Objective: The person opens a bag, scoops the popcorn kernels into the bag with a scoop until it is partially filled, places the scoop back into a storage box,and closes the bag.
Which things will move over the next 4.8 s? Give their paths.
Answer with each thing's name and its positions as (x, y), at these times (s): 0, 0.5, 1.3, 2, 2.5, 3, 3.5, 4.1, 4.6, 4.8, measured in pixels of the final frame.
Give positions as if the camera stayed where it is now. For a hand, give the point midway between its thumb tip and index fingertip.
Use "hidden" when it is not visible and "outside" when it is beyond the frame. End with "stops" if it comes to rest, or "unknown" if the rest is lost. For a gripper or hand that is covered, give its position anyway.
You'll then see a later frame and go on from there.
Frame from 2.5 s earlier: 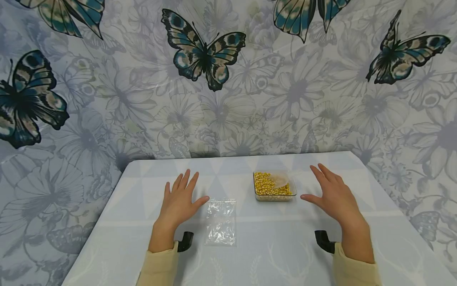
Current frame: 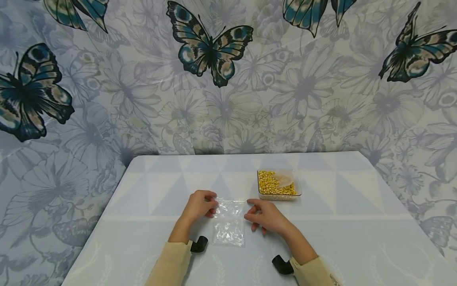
clear plastic zip bag: (229, 222) (235, 224) (237, 224) (239, 215) (244, 221) (247, 219) (252, 207) (252, 203) stops
left hand: (217, 201) (224, 205) (225, 205) (226, 196) (235, 200) (238, 201) (242, 198) (249, 198) stops
right hand: (245, 210) (246, 212) (245, 211) (251, 197) (252, 199) (253, 198) (259, 191) (255, 193) (252, 198) (251, 197)

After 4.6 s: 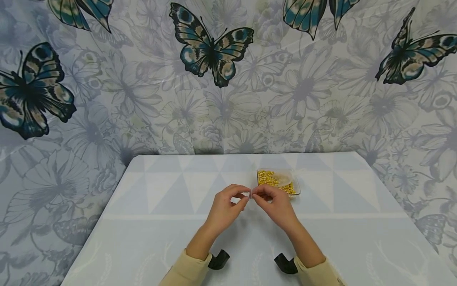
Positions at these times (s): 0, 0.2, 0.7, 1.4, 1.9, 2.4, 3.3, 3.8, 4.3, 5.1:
left hand: (250, 196) (251, 197) (251, 198) (252, 203) (251, 203) (249, 203) (246, 207) (241, 207) (244, 207) (253, 203)
right hand: (252, 196) (252, 196) (251, 198) (248, 208) (250, 206) (251, 203) (251, 205) (263, 197) (263, 196) (256, 201)

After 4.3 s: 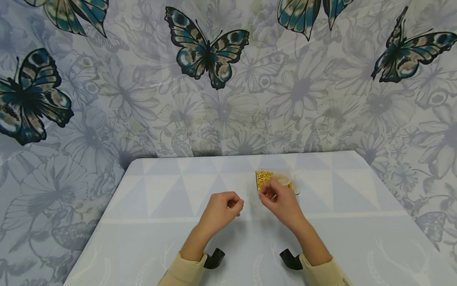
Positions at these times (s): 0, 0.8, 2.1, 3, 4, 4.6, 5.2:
left hand: (242, 208) (251, 204) (249, 207) (241, 206) (244, 208) (242, 208) (243, 202)
right hand: (261, 196) (255, 202) (252, 213) (249, 214) (254, 208) (252, 206) (253, 203)

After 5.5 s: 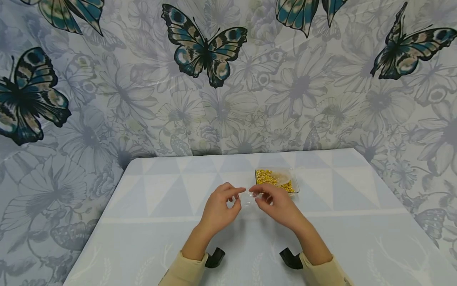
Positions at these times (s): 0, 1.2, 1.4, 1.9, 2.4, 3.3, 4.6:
clear plastic zip bag: (248, 201) (241, 196) (241, 196) (241, 195) (239, 195) (233, 192) (222, 183)
clear box of popcorn kernels: (275, 182) (275, 182) (275, 182) (275, 182) (275, 184) (272, 187) (253, 199)
translucent plastic scoop: (283, 178) (283, 178) (283, 178) (283, 178) (283, 177) (279, 180) (260, 191)
left hand: (242, 197) (234, 191) (233, 190) (233, 191) (232, 190) (226, 185) (213, 179)
right hand: (253, 198) (300, 175) (302, 176) (299, 178) (296, 179) (291, 183) (274, 196)

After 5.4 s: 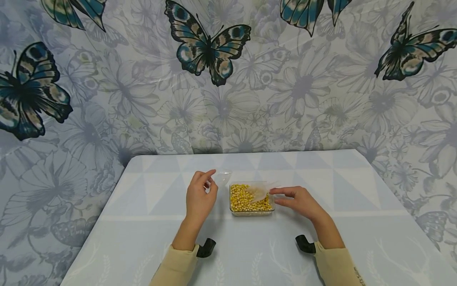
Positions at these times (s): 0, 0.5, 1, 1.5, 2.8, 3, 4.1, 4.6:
left hand: (214, 177) (214, 177) (214, 177) (214, 178) (220, 181) stops
right hand: (272, 198) (272, 201) (276, 205) (281, 203) (277, 195) (277, 195) (282, 193) (283, 191)

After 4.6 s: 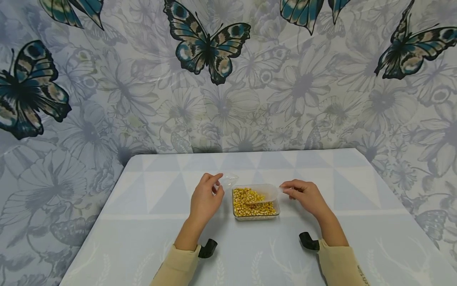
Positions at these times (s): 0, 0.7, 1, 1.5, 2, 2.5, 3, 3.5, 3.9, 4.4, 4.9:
clear plastic zip bag: (228, 185) (230, 186) (231, 187) (234, 188) (235, 190) (235, 191) (235, 191) (234, 191) (234, 191) (232, 191) (227, 195)
translucent plastic scoop: (263, 195) (264, 188) (265, 184) (260, 181) (254, 182) (251, 184) (251, 184) (251, 183) (251, 182) (258, 178) (265, 179)
left hand: (221, 181) (222, 182) (224, 183) (227, 184) (229, 185) (231, 186) (231, 186) (230, 185) (230, 184) (227, 182) (223, 182)
right hand: (283, 190) (287, 185) (289, 181) (285, 180) (277, 182) (273, 183) (271, 181) (271, 180) (271, 178) (281, 175) (286, 175)

